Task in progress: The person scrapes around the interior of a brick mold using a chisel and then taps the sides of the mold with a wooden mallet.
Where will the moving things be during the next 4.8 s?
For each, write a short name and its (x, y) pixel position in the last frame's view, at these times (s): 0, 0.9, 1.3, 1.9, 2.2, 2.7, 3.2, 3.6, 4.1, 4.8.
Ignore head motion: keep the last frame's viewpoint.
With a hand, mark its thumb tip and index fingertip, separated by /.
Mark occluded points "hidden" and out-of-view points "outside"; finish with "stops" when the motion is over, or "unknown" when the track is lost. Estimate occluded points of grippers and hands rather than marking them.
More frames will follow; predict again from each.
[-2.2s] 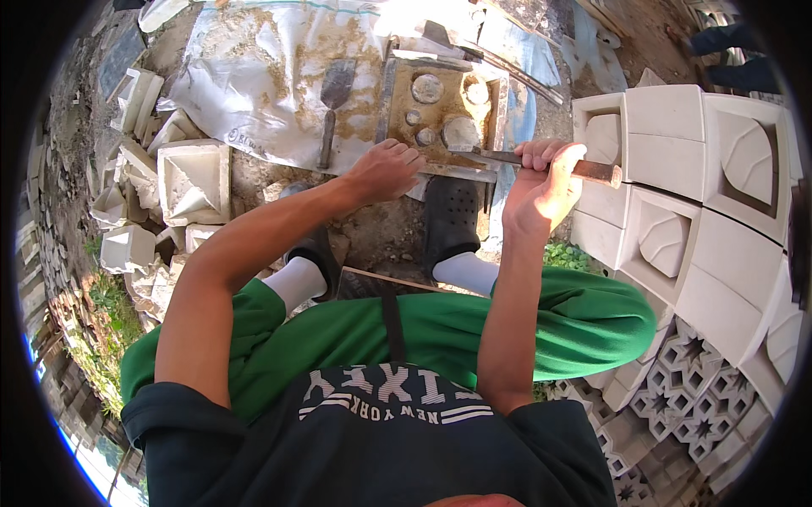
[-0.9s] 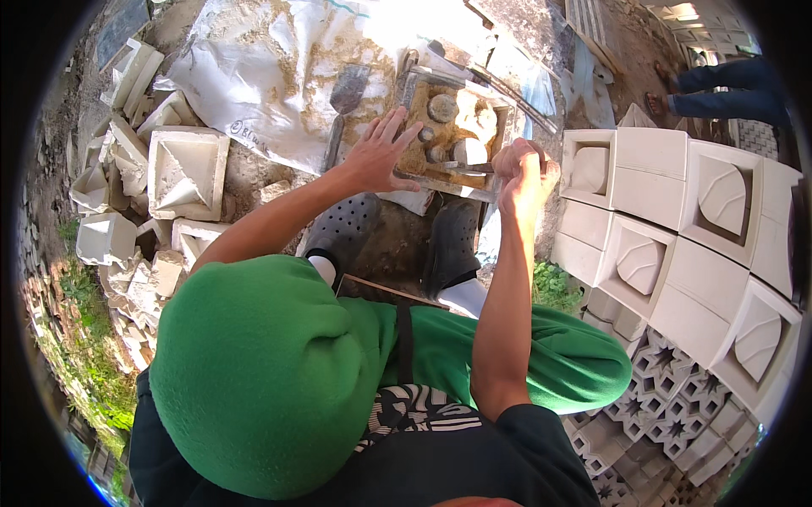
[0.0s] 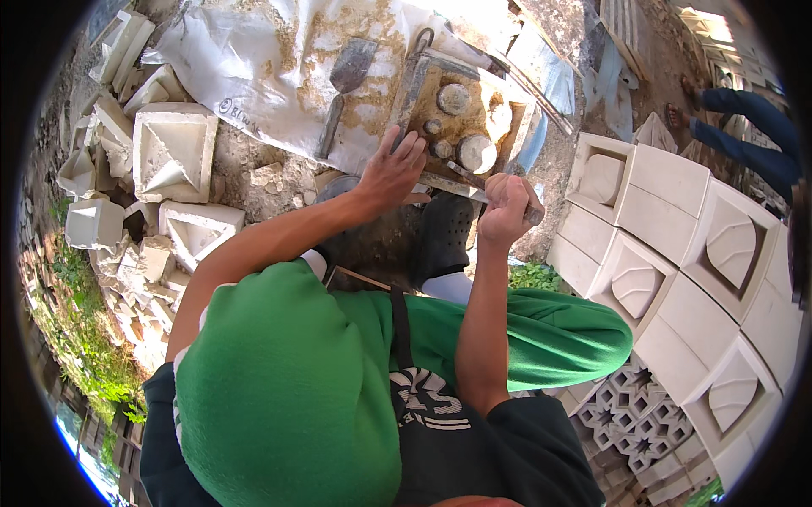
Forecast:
long metal chisel-like tamping tool: (488, 190) (481, 190) (486, 197) (479, 189) (493, 194) (498, 194) (514, 197) (502, 192) (476, 186) (451, 183)
left hand: (426, 198)/(421, 154) (432, 188)/(430, 119) (413, 190)/(406, 122) (411, 182)/(394, 118) (400, 179)/(395, 118) (385, 163)/(396, 119) (380, 159)/(397, 119) (391, 169)/(398, 119) stops
right hand: (515, 180)/(505, 207) (516, 187)/(504, 215) (518, 192)/(509, 223) (512, 173)/(507, 206) (531, 182)/(523, 213) (540, 189)/(531, 216) (550, 185)/(543, 212) (537, 184)/(529, 211) (497, 168)/(497, 202) (462, 164)/(462, 197)

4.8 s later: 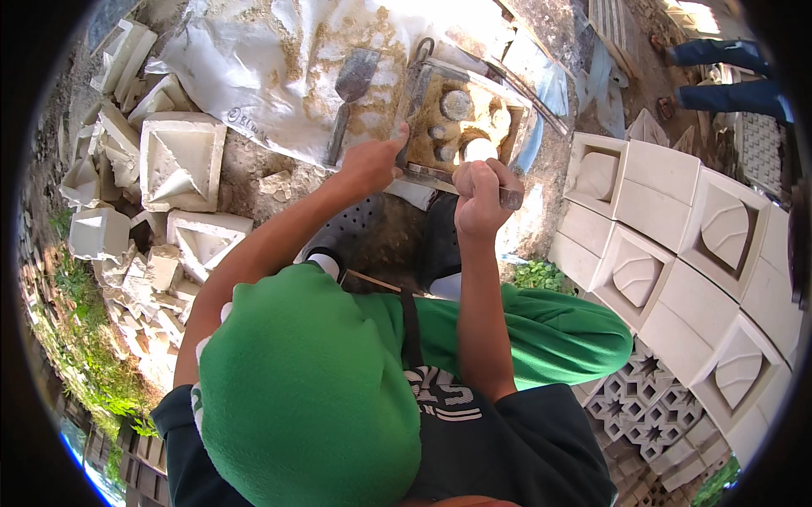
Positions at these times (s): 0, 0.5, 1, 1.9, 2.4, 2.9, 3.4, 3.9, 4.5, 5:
long metal chisel-like tamping tool: (459, 183) (456, 182) (440, 180) (456, 170) (465, 181) (483, 184) (485, 183) (476, 179) (482, 185) (471, 176)
right hand: (469, 164)/(470, 195) (475, 165)/(474, 195) (460, 168)/(453, 188) (470, 147)/(469, 176) (486, 164)/(483, 195) (509, 166)/(507, 198) (510, 164)/(506, 194) (500, 159)/(496, 189) (501, 165)/(498, 196) (481, 152)/(477, 180)

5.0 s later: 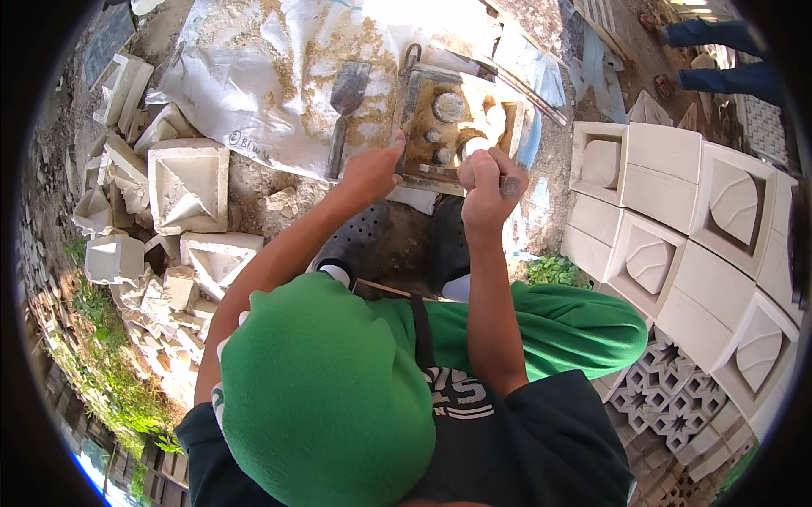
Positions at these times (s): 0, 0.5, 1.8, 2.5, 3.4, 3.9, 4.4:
right hand: (473, 151)/(472, 180) (460, 142)/(459, 171) (468, 144)/(457, 168) (466, 133)/(460, 163) (462, 138)/(459, 169) (473, 138)/(474, 170) (465, 130)/(459, 161)

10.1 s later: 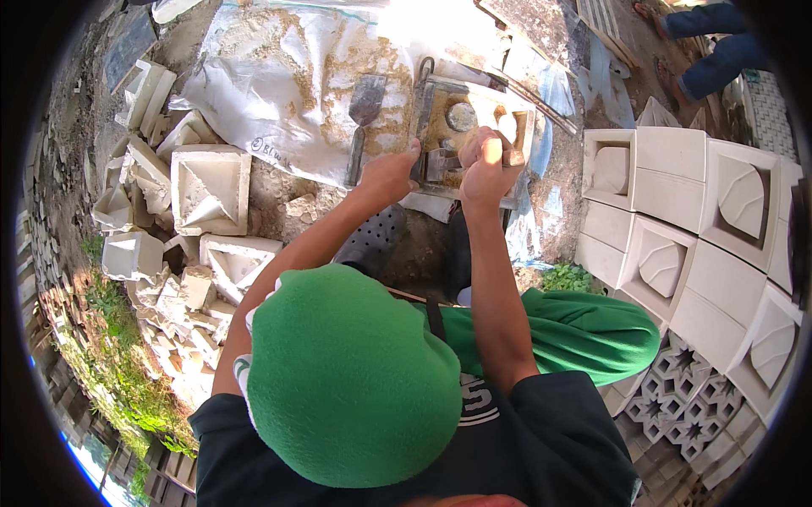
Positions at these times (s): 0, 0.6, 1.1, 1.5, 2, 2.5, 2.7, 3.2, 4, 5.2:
long metal chisel-like tamping tool: (472, 160) (474, 161) (475, 159) (478, 171) (477, 168) (473, 170) (473, 169) (477, 174) (486, 185) (470, 173)
right hand: (480, 132)/(473, 159) (476, 136)/(469, 158) (477, 133)/(474, 162) (490, 141)/(478, 169) (497, 141)/(491, 171) (494, 145)/(485, 173) (494, 142)/(488, 170) (489, 155)/(488, 189) (488, 162)/(490, 193) (486, 151)/(489, 181)

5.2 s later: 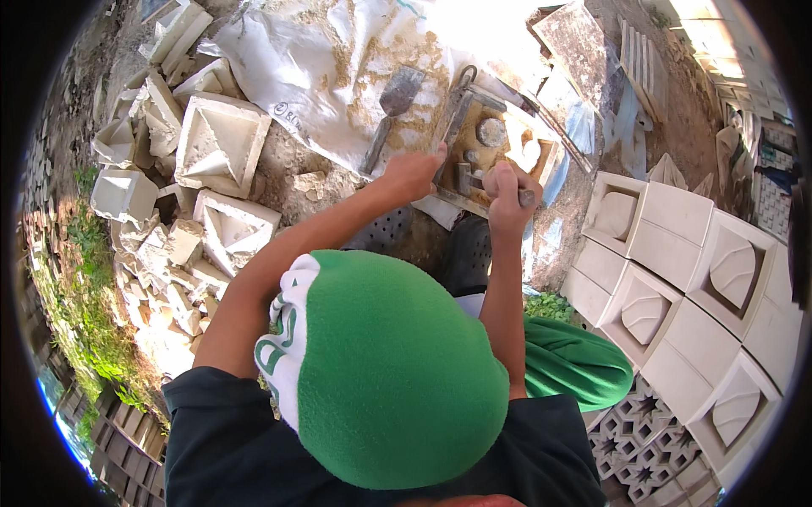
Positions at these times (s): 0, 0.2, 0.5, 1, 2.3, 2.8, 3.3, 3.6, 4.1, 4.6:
left hand: (431, 189)/(441, 143) (430, 189)/(441, 143) (431, 188)/(441, 143) (429, 188)/(440, 144) (447, 87)/(433, 76) (442, 133)/(439, 135) (443, 132)/(437, 131) (430, 128)/(428, 142) (434, 131)/(429, 141) (433, 135)/(430, 148)
right hand: (515, 170)/(511, 199) (508, 168)/(503, 195) (513, 162)/(510, 193) (511, 171)/(506, 200) (516, 161)/(507, 187) (501, 158)/(502, 182) (488, 178)/(493, 194) (510, 152)/(502, 177) (517, 177)/(520, 205) (509, 192)/(507, 208)

